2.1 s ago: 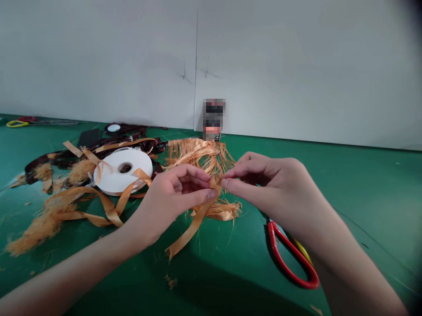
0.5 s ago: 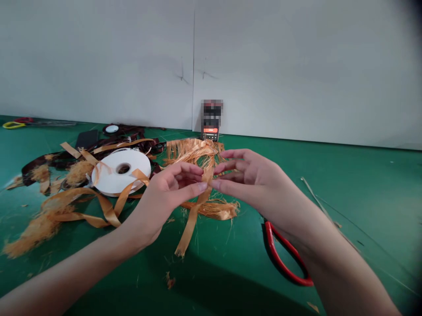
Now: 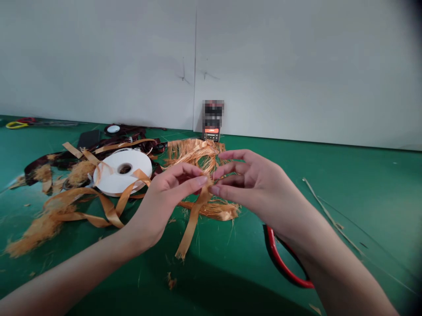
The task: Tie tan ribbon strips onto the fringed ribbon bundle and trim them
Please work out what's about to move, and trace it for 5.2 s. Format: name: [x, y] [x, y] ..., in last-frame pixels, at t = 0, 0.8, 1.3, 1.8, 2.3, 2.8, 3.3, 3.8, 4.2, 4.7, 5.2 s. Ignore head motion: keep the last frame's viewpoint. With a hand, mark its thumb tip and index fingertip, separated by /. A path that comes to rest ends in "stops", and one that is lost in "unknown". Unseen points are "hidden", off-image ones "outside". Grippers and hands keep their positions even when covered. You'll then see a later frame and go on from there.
tan ribbon strip: [194, 215] [202, 212] [202, 213] [197, 218] [195, 218] [195, 217] [189, 220] [191, 219] [193, 218] [209, 224] [197, 217]
left hand: [207, 176]/[205, 179] [210, 176]/[207, 181] [215, 186]/[206, 174] [217, 189]/[206, 177] [217, 194]/[207, 182] [219, 193]/[209, 181] [220, 199]/[210, 187] [218, 194]/[210, 182] [221, 188]/[214, 181] [213, 195]/[213, 178] [220, 192]/[211, 179]
right hand: [210, 191]/[221, 161] [210, 177]/[219, 162] [214, 177]/[222, 161] [217, 178]/[226, 158] [232, 159]/[251, 144] [228, 168]/[236, 154] [228, 175]/[244, 160] [224, 185]/[232, 164] [221, 192]/[225, 173] [219, 198]/[231, 178] [227, 183]/[233, 168]

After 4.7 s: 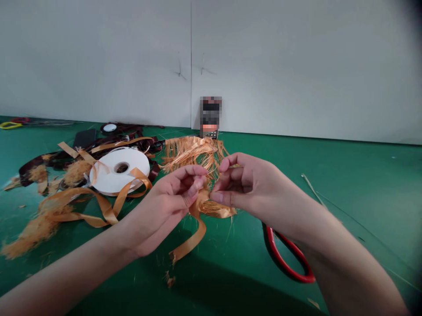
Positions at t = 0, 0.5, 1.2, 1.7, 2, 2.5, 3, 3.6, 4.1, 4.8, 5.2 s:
tan ribbon strip: [200, 223] [188, 216] [179, 218] [179, 217] [179, 218] [179, 218] [173, 222] [169, 227] [165, 222] [168, 222] [173, 223]
left hand: [204, 193]/[204, 175] [212, 190]/[203, 177] [212, 193]/[205, 179] [211, 195]/[204, 181] [209, 194]/[203, 179] [212, 194]/[204, 180] [212, 197]/[203, 185] [213, 201]/[203, 189] [208, 193]/[197, 182] [209, 192]/[198, 182] [211, 191]/[203, 181]
right hand: [210, 196]/[223, 175] [219, 180]/[225, 165] [224, 187]/[226, 167] [229, 168]/[247, 155] [236, 156]/[252, 152] [222, 185]/[225, 165] [229, 182]/[238, 166] [228, 174]/[250, 158] [233, 164]/[249, 147] [229, 174]/[241, 159] [215, 183]/[221, 161]

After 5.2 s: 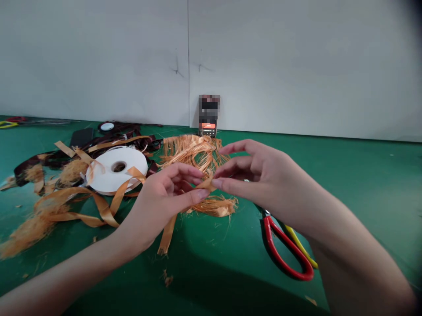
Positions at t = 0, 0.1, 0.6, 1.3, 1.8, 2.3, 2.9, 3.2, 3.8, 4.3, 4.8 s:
tan ribbon strip: [171, 222] [172, 221] [183, 215] [183, 219] [184, 219] [183, 221] [180, 223] [182, 223] [184, 226] [183, 219] [185, 218]
left hand: [210, 188]/[202, 178] [210, 186]/[204, 178] [207, 180]/[202, 174] [212, 191]/[205, 182] [213, 193]/[205, 185] [213, 190]/[204, 183] [212, 189]/[204, 184] [212, 190]/[203, 184] [216, 202]/[209, 187] [210, 194]/[202, 181] [210, 191]/[201, 180]
right hand: [214, 180]/[221, 158] [214, 183]/[218, 163] [215, 187]/[221, 171] [217, 176]/[225, 166] [229, 155]/[250, 153] [214, 186]/[224, 172] [219, 190]/[227, 165] [217, 187]/[225, 169] [219, 182]/[230, 163] [221, 170]/[232, 155] [220, 179]/[227, 160]

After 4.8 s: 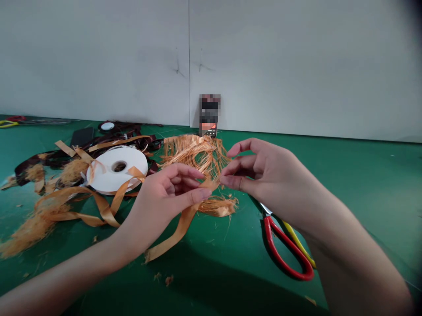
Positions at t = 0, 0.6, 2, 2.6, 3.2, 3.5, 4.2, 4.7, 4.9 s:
tan ribbon strip: [187, 218] [163, 211] [187, 197] [182, 187] [182, 188] [184, 190] [185, 197] [189, 199] [190, 199]
large scissors with red and yellow handles: [270, 214] [270, 214] [300, 218] [270, 229] [275, 232] [269, 231] [265, 235] [264, 230] [264, 230]
left hand: [212, 191]/[202, 180] [198, 176]/[191, 165] [193, 186]/[189, 175] [183, 174]/[180, 157] [180, 175]/[178, 155] [184, 180]/[183, 159] [185, 185]/[186, 157] [190, 186]/[187, 158] [191, 185]/[187, 157]
right hand: [222, 179]/[229, 160] [227, 165]/[233, 164] [289, 235]/[305, 245] [268, 255]/[282, 236] [267, 258]/[289, 237] [268, 257]/[287, 242] [259, 271]/[283, 248] [262, 264]/[285, 249] [268, 265]/[285, 247]

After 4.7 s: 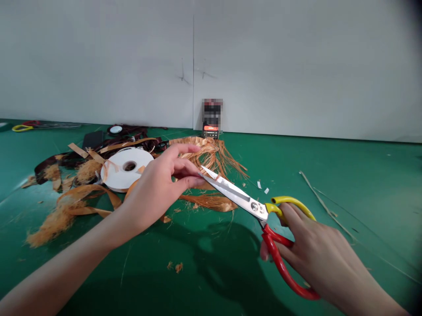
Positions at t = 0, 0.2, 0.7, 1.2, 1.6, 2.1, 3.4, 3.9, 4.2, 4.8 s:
tan ribbon strip: [202, 185] [202, 185] [206, 183] [201, 186] [203, 187] [205, 186] [189, 203] [203, 203] [206, 205] [202, 205]
left hand: [203, 174]/[200, 154] [204, 174]/[199, 153] [202, 173]/[197, 152] [199, 175]/[200, 154] [201, 175]/[203, 155] [203, 175]/[202, 156] [213, 175]/[208, 165] [215, 172]/[213, 179] [213, 166]/[213, 175] [216, 175]/[209, 169]
right hand: [261, 235]/[280, 227] [265, 235]/[280, 226] [267, 227]/[280, 230] [255, 234]/[274, 223] [262, 226]/[275, 226] [270, 224]/[275, 229] [219, 179]/[221, 187] [220, 177]/[220, 188] [224, 174]/[222, 183] [219, 166]/[221, 154]

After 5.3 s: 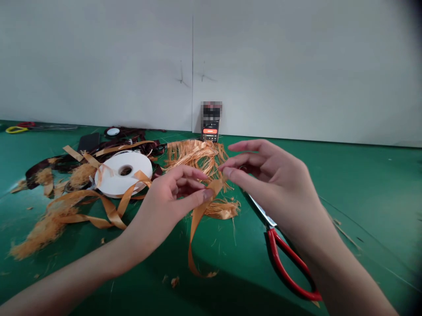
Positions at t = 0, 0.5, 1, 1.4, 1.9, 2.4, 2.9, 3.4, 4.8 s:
tan ribbon strip: [194, 223] [192, 221] [193, 220] [192, 220] [193, 220] [192, 220] [191, 221] [196, 219] [217, 216]
right hand: [224, 171]/[226, 154] [221, 180]/[223, 157] [221, 184]/[221, 159] [221, 182]/[223, 158] [220, 183]/[221, 159] [220, 182]/[222, 159] [222, 171]/[229, 153] [221, 164]/[232, 151] [218, 183]/[218, 170]

